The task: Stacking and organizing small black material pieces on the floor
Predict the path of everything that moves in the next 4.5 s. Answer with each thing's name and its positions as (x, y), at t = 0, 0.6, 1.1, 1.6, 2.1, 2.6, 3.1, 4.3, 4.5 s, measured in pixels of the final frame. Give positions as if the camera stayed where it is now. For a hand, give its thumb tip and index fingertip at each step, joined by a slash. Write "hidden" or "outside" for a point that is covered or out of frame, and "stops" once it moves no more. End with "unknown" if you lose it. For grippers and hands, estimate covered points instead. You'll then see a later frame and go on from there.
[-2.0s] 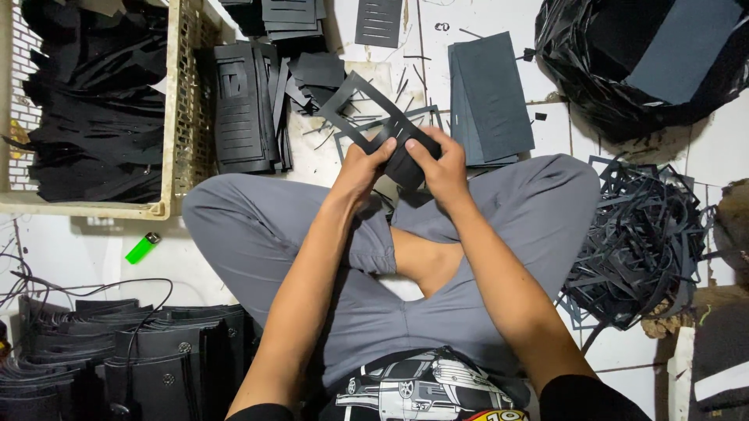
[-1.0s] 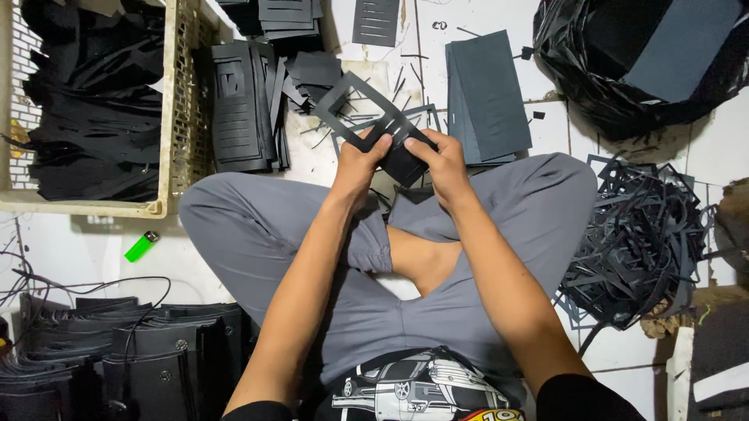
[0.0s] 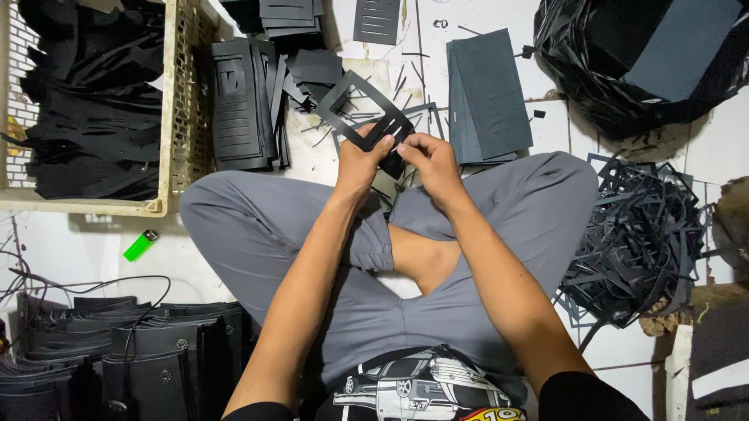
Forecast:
left hand: (392, 138)/(387, 129) (399, 139)/(394, 133) (381, 130)/(372, 122) (385, 127)/(377, 114) (403, 148)/(393, 143) (395, 142)/(388, 139) (392, 133)/(391, 145) (404, 149)/(395, 149) (403, 143)/(397, 145)
right hand: (400, 149)/(400, 152) (406, 146)/(404, 156) (409, 152)/(411, 162) (433, 125)/(421, 133) (402, 155)/(407, 156) (408, 151)/(405, 149) (439, 134)/(412, 135) (408, 149)/(410, 138) (404, 152)/(409, 147)

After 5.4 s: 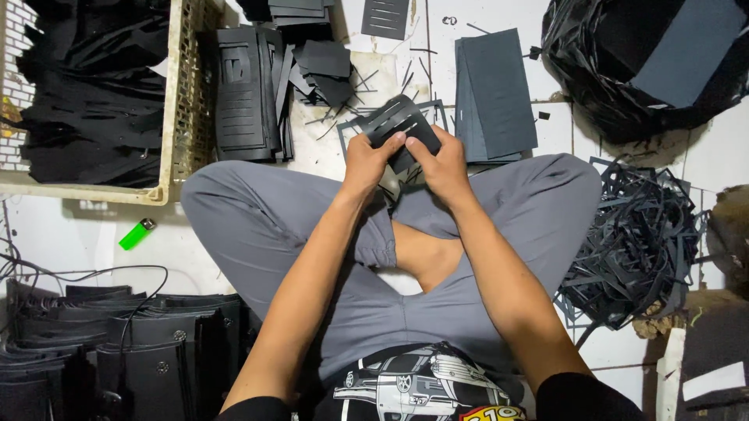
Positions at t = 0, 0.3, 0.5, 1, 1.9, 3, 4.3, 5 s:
black slotted wallet panel: (396, 124) (385, 120) (389, 123) (395, 125) (391, 122) (386, 121) (421, 119) (281, 91)
left hand: (408, 132)/(402, 137) (400, 127)/(395, 130) (399, 127)/(392, 132) (395, 125)/(395, 135) (396, 126)/(392, 126) (393, 124)/(396, 129) (399, 143)/(405, 132) (254, 130)/(242, 98)
right hand: (407, 138)/(412, 145) (406, 144)/(407, 144) (409, 139)/(408, 144) (406, 141)/(409, 138) (437, 126)/(419, 136) (421, 147)/(407, 129) (432, 134)/(433, 110) (305, 120)/(314, 76)

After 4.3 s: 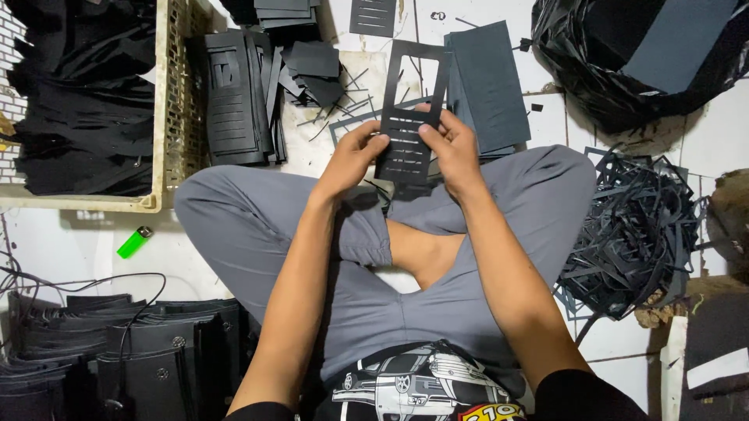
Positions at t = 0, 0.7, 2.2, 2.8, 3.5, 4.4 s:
black slotted wallet panel: (411, 115) (268, 93) hidden hidden hidden hidden
stack of black slotted wallet panels: (239, 98) (239, 98) (255, 107) (258, 111) (294, 119) (370, 140)
left hand: (389, 140)/(395, 129) (242, 134)/(229, 102) (228, 112)/(213, 102) (222, 102)/(219, 119) (144, 96)/(158, 91) (344, 174)/(353, 115)
right hand: (422, 130)/(422, 106) (294, 121)/(301, 77) (251, 127)/(283, 116) (224, 126)/(265, 118) (321, 159)/(318, 110) (389, 155)/(387, 108)

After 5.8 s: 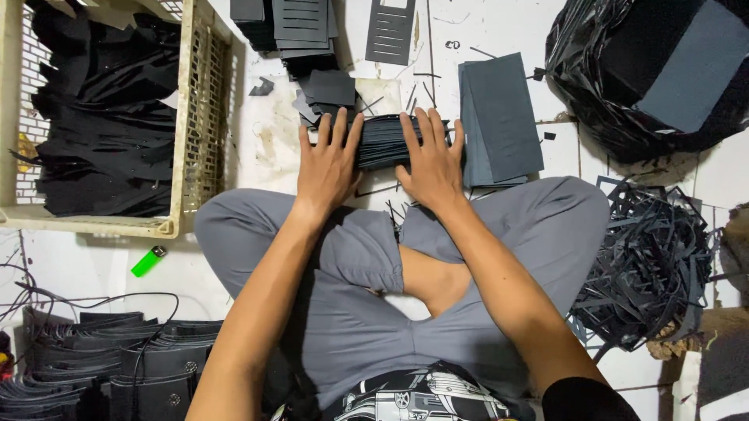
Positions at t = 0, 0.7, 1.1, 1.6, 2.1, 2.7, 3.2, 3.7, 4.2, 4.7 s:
left hand: (357, 173)/(359, 115) (371, 170)/(365, 116) (366, 168)/(363, 117) (365, 171)/(364, 120) (361, 173)/(361, 119) (361, 168)/(362, 118) (354, 179)/(358, 116) (345, 172)/(345, 121) (294, 114)/(318, 108) (295, 115)/(311, 103)
right hand: (402, 167)/(402, 113) (408, 170)/(416, 115) (441, 150)/(440, 126) (431, 153)/(430, 134) (438, 152)/(435, 150) (441, 158)/(464, 108) (415, 172)/(439, 100) (411, 158)/(427, 123) (404, 161)/(426, 114) (400, 168)/(409, 132)

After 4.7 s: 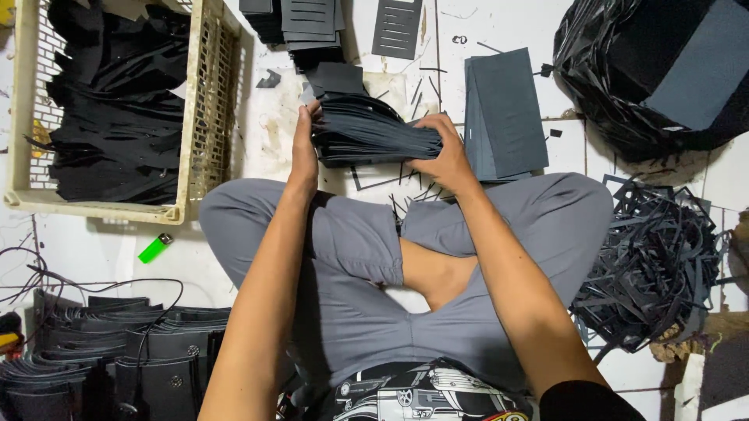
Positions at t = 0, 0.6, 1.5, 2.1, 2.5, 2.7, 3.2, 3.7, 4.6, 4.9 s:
black slotted wallet panel: hidden hidden hidden hidden hidden hidden hidden hidden (494, 101) (519, 144)
left hand: (302, 106)/(318, 96) (294, 107)/(313, 98) (347, 159)/(354, 122) (375, 168)/(372, 112) (373, 150)/(376, 117) (375, 146)/(376, 115) (374, 156)/(366, 105) (372, 158)/(369, 104) (373, 159)/(371, 104) (376, 151)/(375, 105)
right hand: (405, 162)/(415, 126) (414, 165)/(412, 128) (409, 161)/(422, 119) (402, 166)/(425, 102) (401, 159)/(416, 116) (407, 157)/(437, 109) (414, 154)/(442, 106) (433, 138)/(433, 115) (533, 108)/(535, 97) (536, 142)/(538, 133)

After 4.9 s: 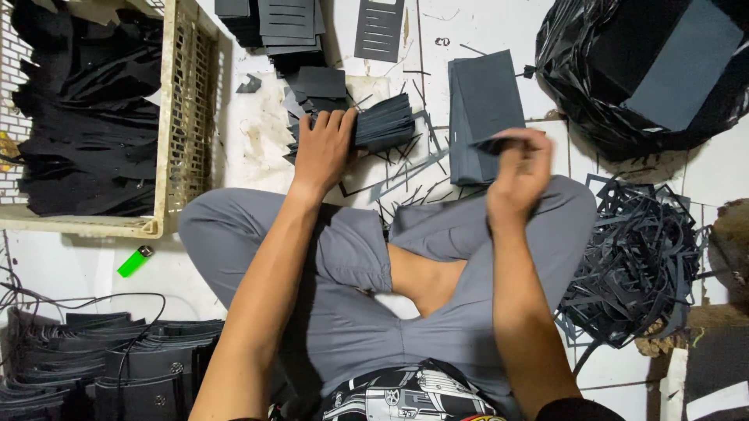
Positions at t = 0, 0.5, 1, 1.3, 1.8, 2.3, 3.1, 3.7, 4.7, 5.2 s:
black slotted wallet panel: (496, 145) (362, 151) hidden hidden hidden hidden hidden hidden hidden hidden
left hand: (357, 155)/(353, 108) (351, 122)/(347, 112) (352, 152)/(348, 107) (358, 162)/(348, 111) (357, 163)/(353, 107) (350, 135)/(355, 114) (348, 138)/(352, 105) (342, 160)/(321, 120) (307, 120)/(300, 105) (322, 157)/(325, 115)
right hand: (512, 143)/(514, 135) (406, 145)/(405, 140) (406, 141)/(407, 137) (387, 162)/(407, 107) (387, 158)/(392, 92) (386, 157)/(389, 109) (378, 156)/(391, 100) (391, 152)/(404, 115) (385, 153)/(395, 114) (385, 155)/(394, 116)

